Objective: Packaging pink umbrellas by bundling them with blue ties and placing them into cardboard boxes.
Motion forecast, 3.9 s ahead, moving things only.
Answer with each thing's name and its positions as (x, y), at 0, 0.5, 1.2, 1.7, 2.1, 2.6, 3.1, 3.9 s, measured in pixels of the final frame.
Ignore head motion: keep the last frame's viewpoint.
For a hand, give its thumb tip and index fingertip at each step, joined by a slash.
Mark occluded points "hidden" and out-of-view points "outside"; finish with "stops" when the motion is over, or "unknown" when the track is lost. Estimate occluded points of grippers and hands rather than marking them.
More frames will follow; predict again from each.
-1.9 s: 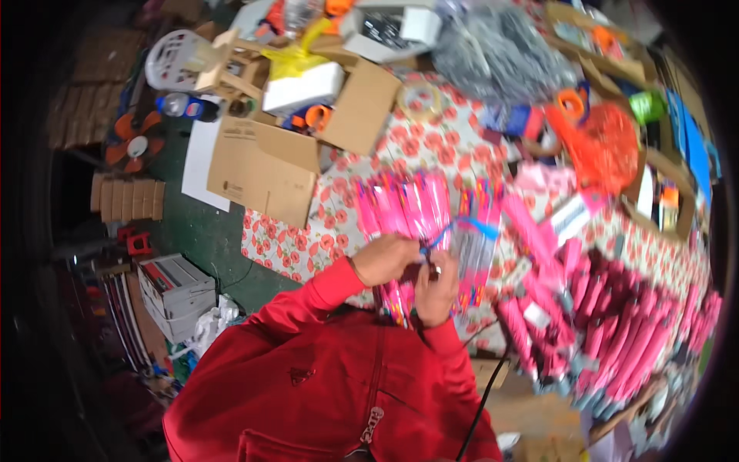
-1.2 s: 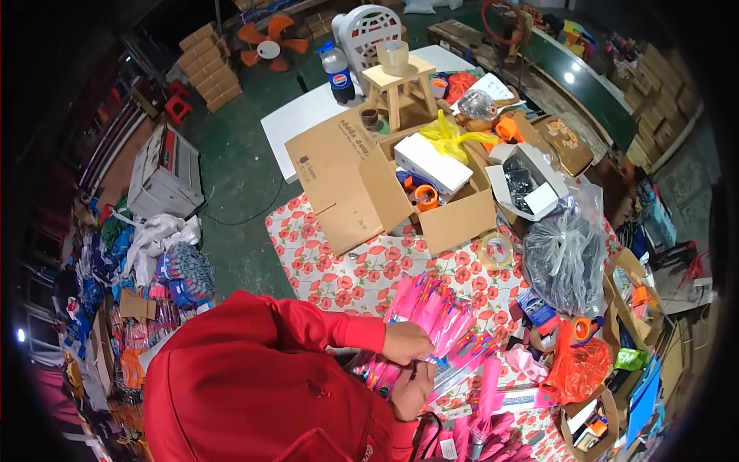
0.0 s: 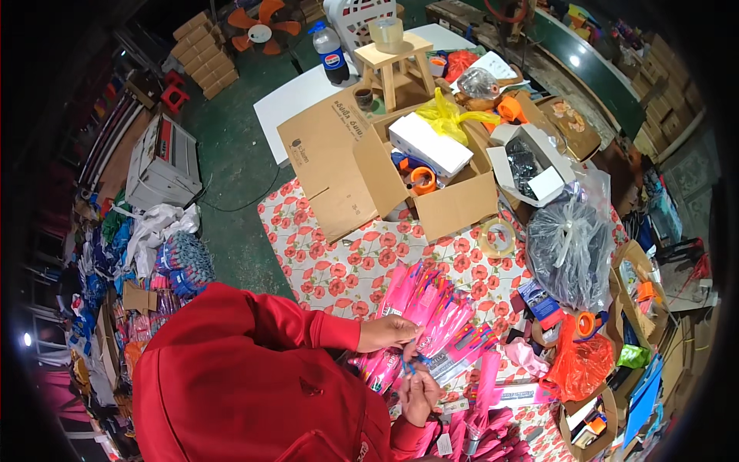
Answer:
bundle of pink umbrellas: (410, 329) (410, 329) (410, 329) (406, 332) (444, 321) (423, 331) (433, 362) (397, 345)
blue tie strap: (412, 364) (404, 357) (404, 352) (403, 344) (393, 362) (352, 320) (364, 359) hidden
left hand: (423, 331)/(400, 345) (423, 330)/(401, 340) (419, 325)/(396, 334) (387, 289)/(393, 305) (414, 294)/(434, 287) (398, 288)/(414, 279) (493, 316)/(495, 310) (448, 292)/(444, 301)
right hand: (415, 374)/(413, 380) (402, 375)/(402, 390) (405, 374)/(401, 388) (441, 352)/(430, 350) (463, 352)/(475, 340) (422, 391)/(440, 395) (426, 401)/(434, 392) (413, 368)/(422, 353)

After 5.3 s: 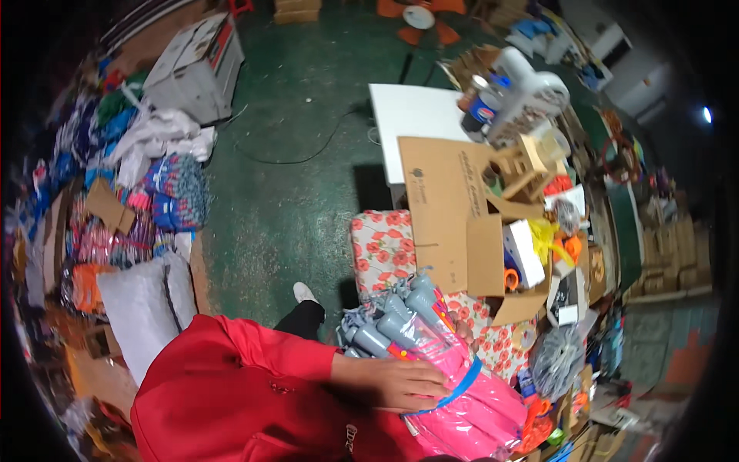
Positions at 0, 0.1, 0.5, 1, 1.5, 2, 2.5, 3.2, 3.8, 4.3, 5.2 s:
bundle of pink umbrellas: (445, 381) (427, 365) (360, 246) (201, 179) (101, 283) (115, 418) outside outside hidden hidden hidden
blue tie strap: (462, 387) (447, 373) (388, 239) (202, 137) (76, 251) (95, 403) outside hidden hidden hidden hidden
left hand: (416, 407)/(442, 398) (375, 394)/(405, 380) (64, 268)/(99, 202) (59, 322)/(64, 275) (257, 380)/(258, 382) (273, 405)/(281, 410) (286, 440)/(284, 439) outside outside outside outside
right hand: (503, 329)/(505, 317) (498, 305)/(498, 292) (351, 183)/(345, 174) (176, 158)/(174, 157) (91, 290)/(93, 300) (106, 422)/(110, 427) outside unknown

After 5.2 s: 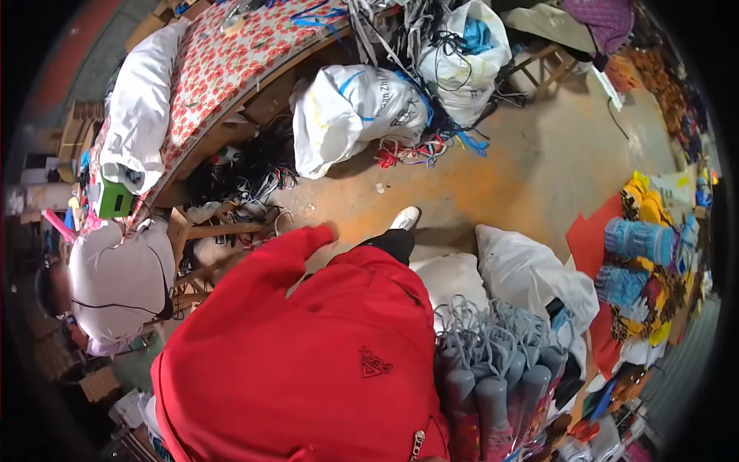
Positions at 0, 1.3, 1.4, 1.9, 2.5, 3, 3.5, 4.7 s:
bundle of pink umbrellas: (499, 404) (630, 319) (633, 314) (628, 346) (617, 387) (598, 414) (577, 406) (547, 402)
blue tie strap: hidden (637, 348) (640, 342) (631, 367) (620, 397) (598, 418) (586, 403) (549, 402)
left hand: (330, 236)/(331, 242) (610, 177)/(608, 178) (623, 188)/(621, 189) (629, 294)/(626, 296) (638, 413)/(631, 421) (609, 424)/(602, 432) (581, 426)/(575, 426) (559, 403)/(555, 403)
right hand: (428, 342)/(427, 330) (663, 333)/(668, 326) (662, 337)/(668, 331) (639, 383)/(645, 379) (617, 417)/(622, 417) (587, 423)/(589, 426) (576, 404)/(575, 402) (572, 387)/(573, 384)

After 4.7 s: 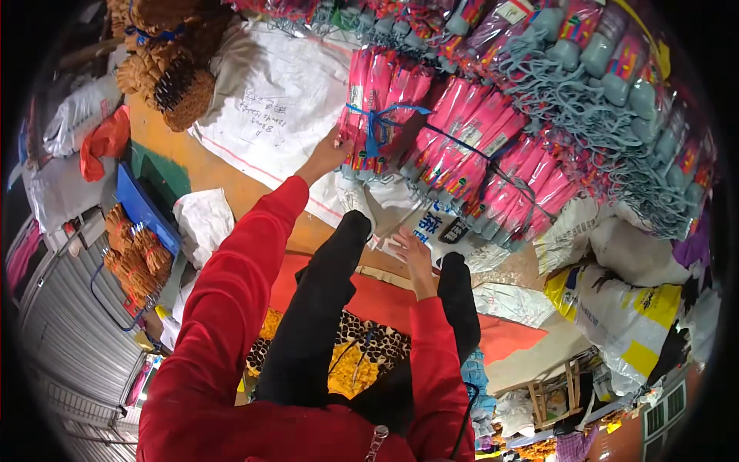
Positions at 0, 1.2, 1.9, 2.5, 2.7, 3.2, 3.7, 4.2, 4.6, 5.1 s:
bundle of pink umbrellas: (379, 113) (451, 162) hidden hidden hidden hidden hidden hidden hidden hidden
blue tie strap: (375, 118) (445, 162) hidden hidden hidden hidden hidden hidden hidden hidden
left hand: (348, 140)/(346, 127) (363, 248)/(376, 223) (580, 336)/(579, 336) (597, 348)/(594, 348) (600, 348)/(597, 348) (615, 348)/(611, 347) (667, 331)/(666, 329) (684, 304)/(683, 303) (695, 286)/(694, 286) unknown
right hand: (411, 232)/(401, 228) (496, 315)/(491, 302) (528, 374)/(532, 369) (525, 381)/(527, 376) (533, 360)/(533, 355) (580, 358)/(580, 354) (611, 348)/(611, 345) (667, 320)/(666, 319) (704, 289)/(703, 286) (709, 265)/(709, 264)

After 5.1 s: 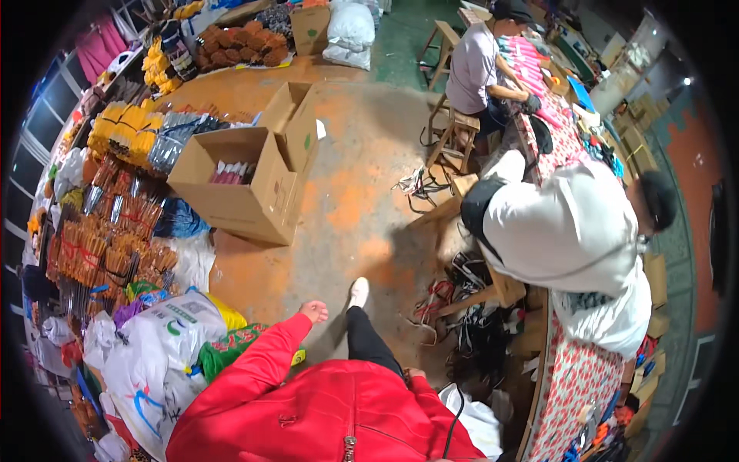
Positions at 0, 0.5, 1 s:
left hand: (317, 307)/(322, 307) (303, 250)/(305, 255) (326, 143)/(330, 145)
right hand: (404, 363)/(399, 364) (394, 216)/(391, 219) (402, 174)/(397, 179)

